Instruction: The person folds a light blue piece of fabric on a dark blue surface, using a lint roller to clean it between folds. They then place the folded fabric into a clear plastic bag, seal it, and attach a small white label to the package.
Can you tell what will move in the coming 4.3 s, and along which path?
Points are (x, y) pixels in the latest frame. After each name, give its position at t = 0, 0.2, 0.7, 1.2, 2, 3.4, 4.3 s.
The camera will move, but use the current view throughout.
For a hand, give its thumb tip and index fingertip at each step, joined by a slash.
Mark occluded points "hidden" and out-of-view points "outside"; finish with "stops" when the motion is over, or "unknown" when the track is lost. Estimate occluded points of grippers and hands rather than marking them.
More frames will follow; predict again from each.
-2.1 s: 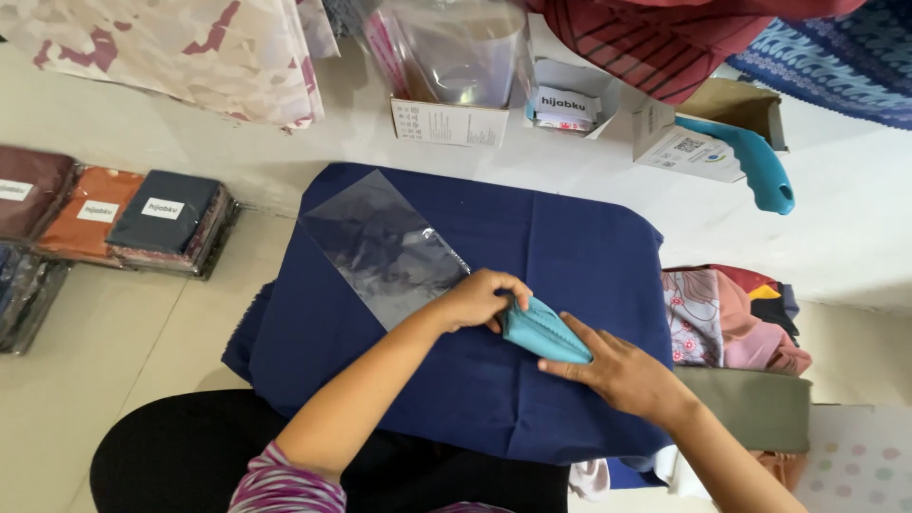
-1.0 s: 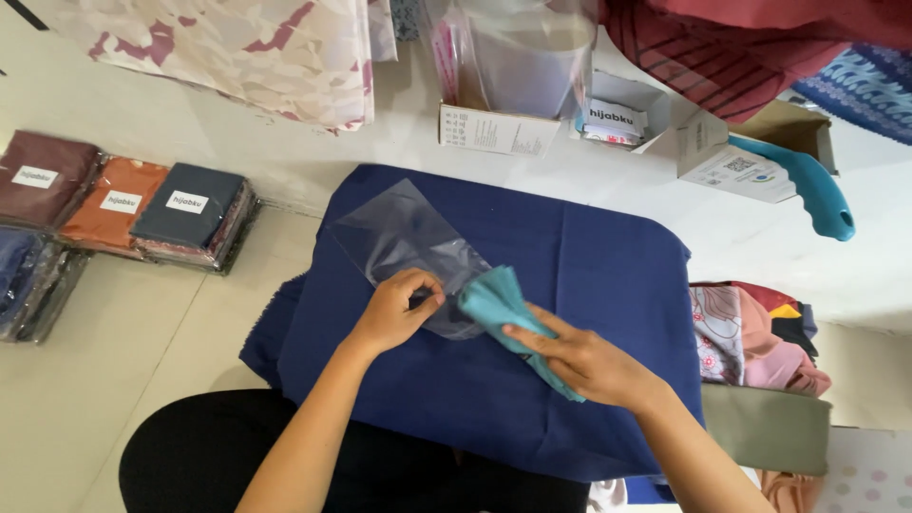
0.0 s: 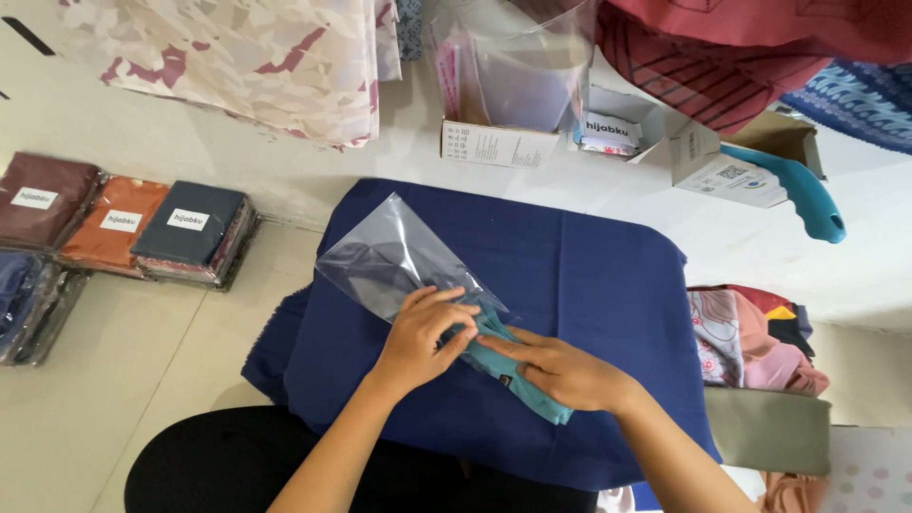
light blue folded fabric: (506, 362) (500, 358) (491, 357) (470, 326) (447, 322) (436, 286) (430, 276)
clear plastic bag: (410, 271) (411, 272) (418, 275) (429, 268) (423, 279) (440, 296) (437, 290)
left hand: (476, 329)/(470, 327) (484, 338)/(480, 338) (487, 335)/(481, 332) (396, 283)/(382, 286) (396, 286)/(437, 290) (436, 294)/(452, 296) (438, 311)/(456, 304)
right hand: (529, 365)/(487, 338) (519, 366)/(487, 338) (496, 365)/(481, 349) (481, 339)/(471, 303) (463, 339)/(456, 299) (443, 326)/(432, 293) (432, 347)/(429, 302)

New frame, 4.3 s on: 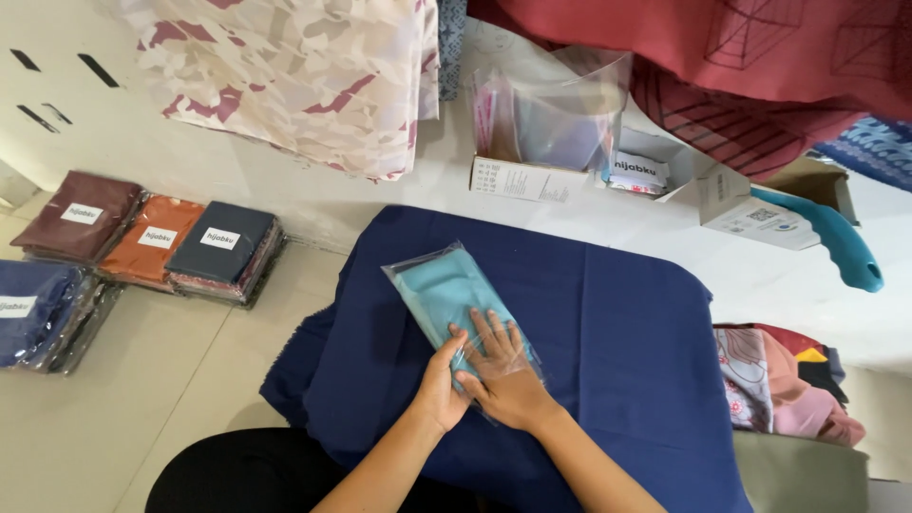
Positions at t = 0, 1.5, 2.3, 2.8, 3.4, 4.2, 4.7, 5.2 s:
light blue folded fabric: (453, 302) (474, 331) (479, 326) (485, 328) (450, 319) stops
clear plastic bag: (459, 316) (479, 337) (483, 332) (488, 334) (462, 333) (453, 327) (466, 331) (458, 330)
left hand: (460, 337)/(477, 331) (464, 334)/(467, 292) (469, 329)/(468, 284) (476, 336)/(479, 293) (503, 361)/(501, 319) (511, 371)/(507, 325) (512, 372)/(508, 328) (516, 378)/(511, 331)
right hand: (453, 374)/(451, 328) (503, 393)/(468, 360) (509, 392)/(480, 370) (532, 391)/(512, 380) (516, 389)/(503, 353) (502, 361)/(498, 346) (514, 379)/(498, 363) (500, 377)/(506, 367)

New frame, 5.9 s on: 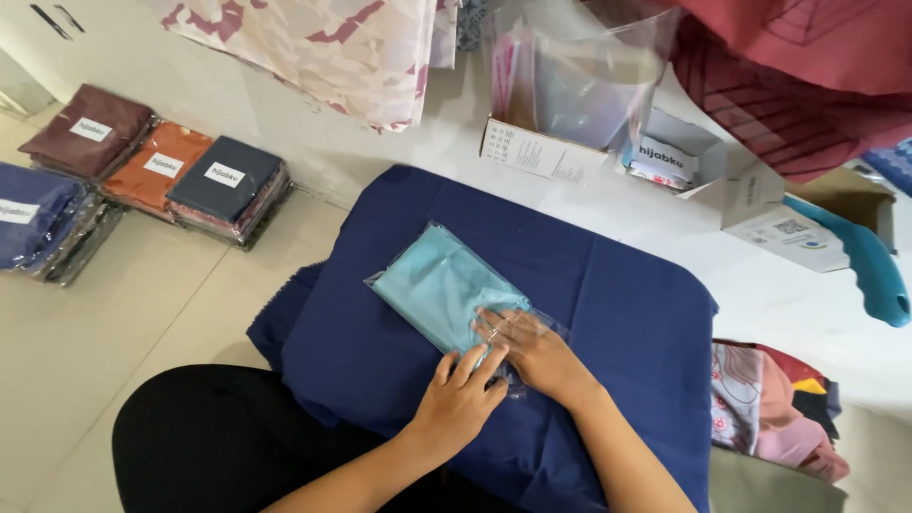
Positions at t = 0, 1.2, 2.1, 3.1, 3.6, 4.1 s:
light blue folded fabric: (446, 294) (461, 308) (460, 297) (472, 340) (482, 345) (481, 346)
clear plastic bag: (460, 306) (469, 317) (492, 300) (485, 323) stops
left hand: (498, 387)/(495, 381) (458, 293)/(463, 252) (457, 294)/(458, 257) (440, 327)/(420, 316) (482, 334)/(482, 294) (481, 336)/(476, 296)
right hand: (500, 355)/(476, 323) (534, 358)/(505, 353) (465, 306)/(473, 266) (467, 359)/(472, 308) (489, 343)/(504, 300) (486, 346)/(501, 302)

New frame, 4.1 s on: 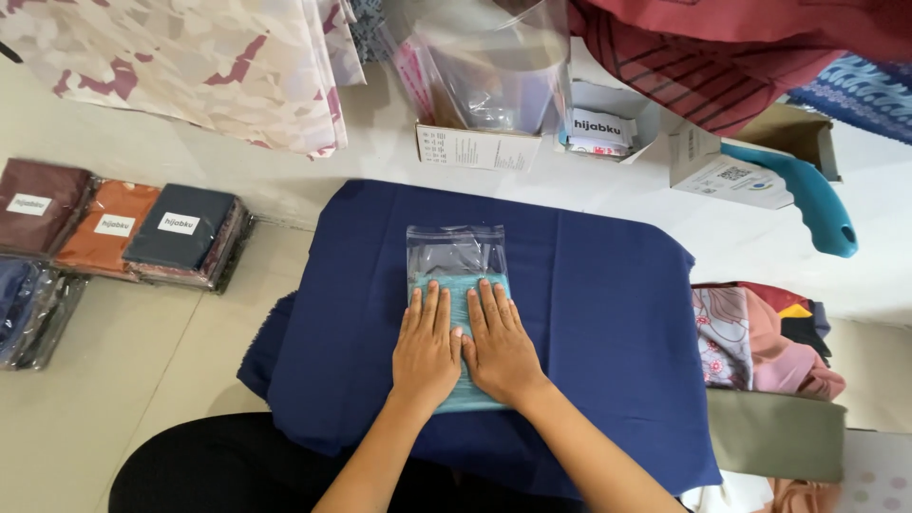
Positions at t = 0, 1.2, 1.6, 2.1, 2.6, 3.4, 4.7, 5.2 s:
light blue folded fabric: (460, 339) (464, 335) (468, 335) (461, 332) (470, 333) (487, 307) (472, 300) (490, 313)
clear plastic bag: (459, 313) (463, 314) (466, 314) (460, 308) (466, 310) (483, 282) (494, 305) (518, 313)
left hand: (458, 330)/(446, 291) (431, 305)/(435, 272) (433, 312)/(435, 279) (470, 322)/(446, 285) (442, 290)/(426, 268) (426, 247)/(420, 244) (560, 359)/(555, 363) (485, 293)/(482, 261)
right hand: (464, 339)/(471, 292) (505, 306)/(499, 266) (509, 307)/(511, 265) (471, 331)/(475, 285) (492, 297)/(492, 276) (546, 252)/(552, 229) (558, 273)/(561, 263) (511, 294)/(506, 268)

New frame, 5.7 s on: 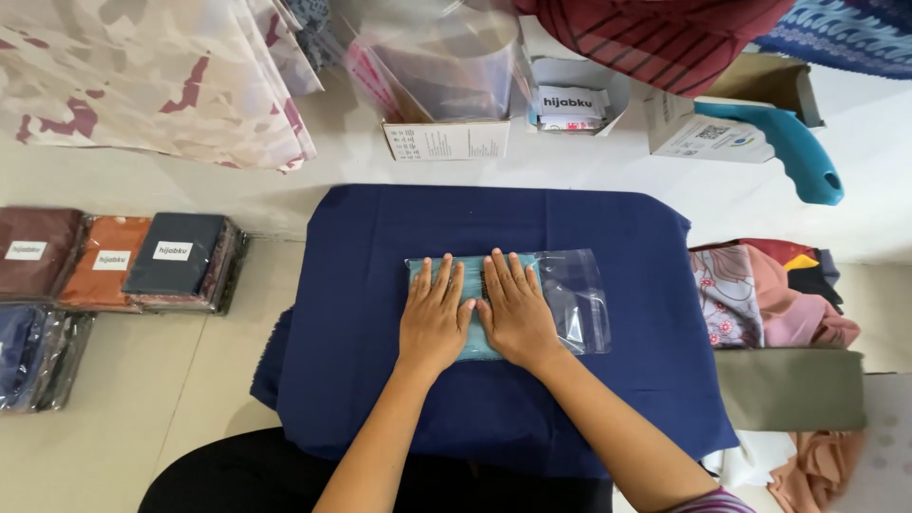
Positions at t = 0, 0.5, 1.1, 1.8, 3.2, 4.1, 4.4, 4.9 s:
small white hijabku label: (570, 103) (570, 103) (570, 103) (570, 103) (566, 104) (513, 217) (442, 299) (459, 306)
left hand: (472, 300)/(459, 264) (472, 302)/(460, 265) (470, 304)/(459, 269) (464, 300)/(448, 263) (435, 290)/(427, 267) (441, 308)/(442, 296) (440, 307)/(442, 313) (451, 297)/(439, 313)
right hand: (478, 304)/(488, 259) (477, 308)/(505, 256) (581, 283)/(593, 258) (594, 301)/(600, 269) (582, 119)/(578, 115) (544, 226)/(542, 231) (465, 310)/(455, 308) (466, 302)/(462, 291)

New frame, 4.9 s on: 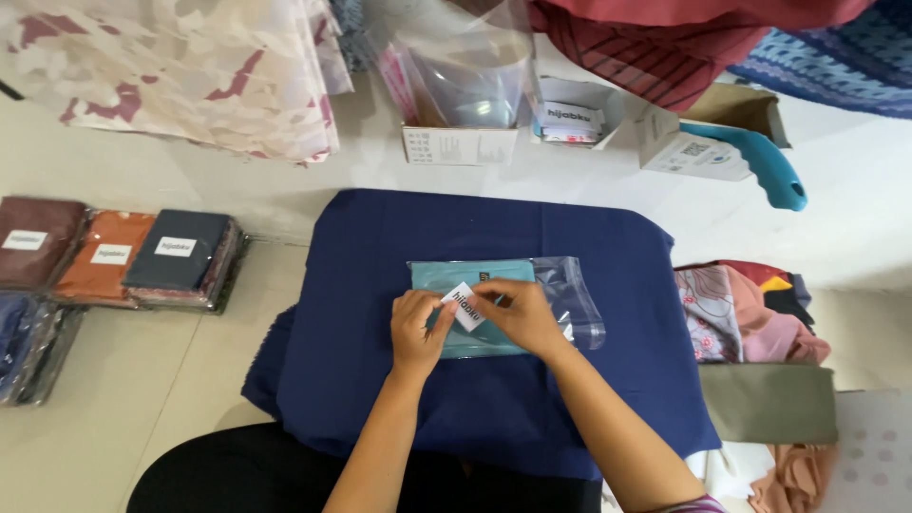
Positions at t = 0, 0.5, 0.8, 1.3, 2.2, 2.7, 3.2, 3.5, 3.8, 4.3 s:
small white hijabku label: (466, 306) (618, 303) (583, 314) (557, 302) (561, 309) (550, 304) (543, 310) (542, 308) stops
left hand: (459, 297)/(446, 313) (454, 297)/(453, 303) (451, 296)/(453, 301) (484, 321)/(479, 318) (534, 323)/(531, 304) (535, 318)/(534, 290) (536, 324)/(531, 286) (535, 319)/(526, 276) (528, 308)/(526, 273) (511, 295)/(520, 272)
right hand: (473, 304)/(469, 293) (629, 302)/(634, 291) (593, 312)/(594, 300) (568, 293)/(563, 291) (577, 303)/(570, 298) (557, 300)/(561, 296) (554, 308)/(556, 306) (552, 303)/(554, 302) stops

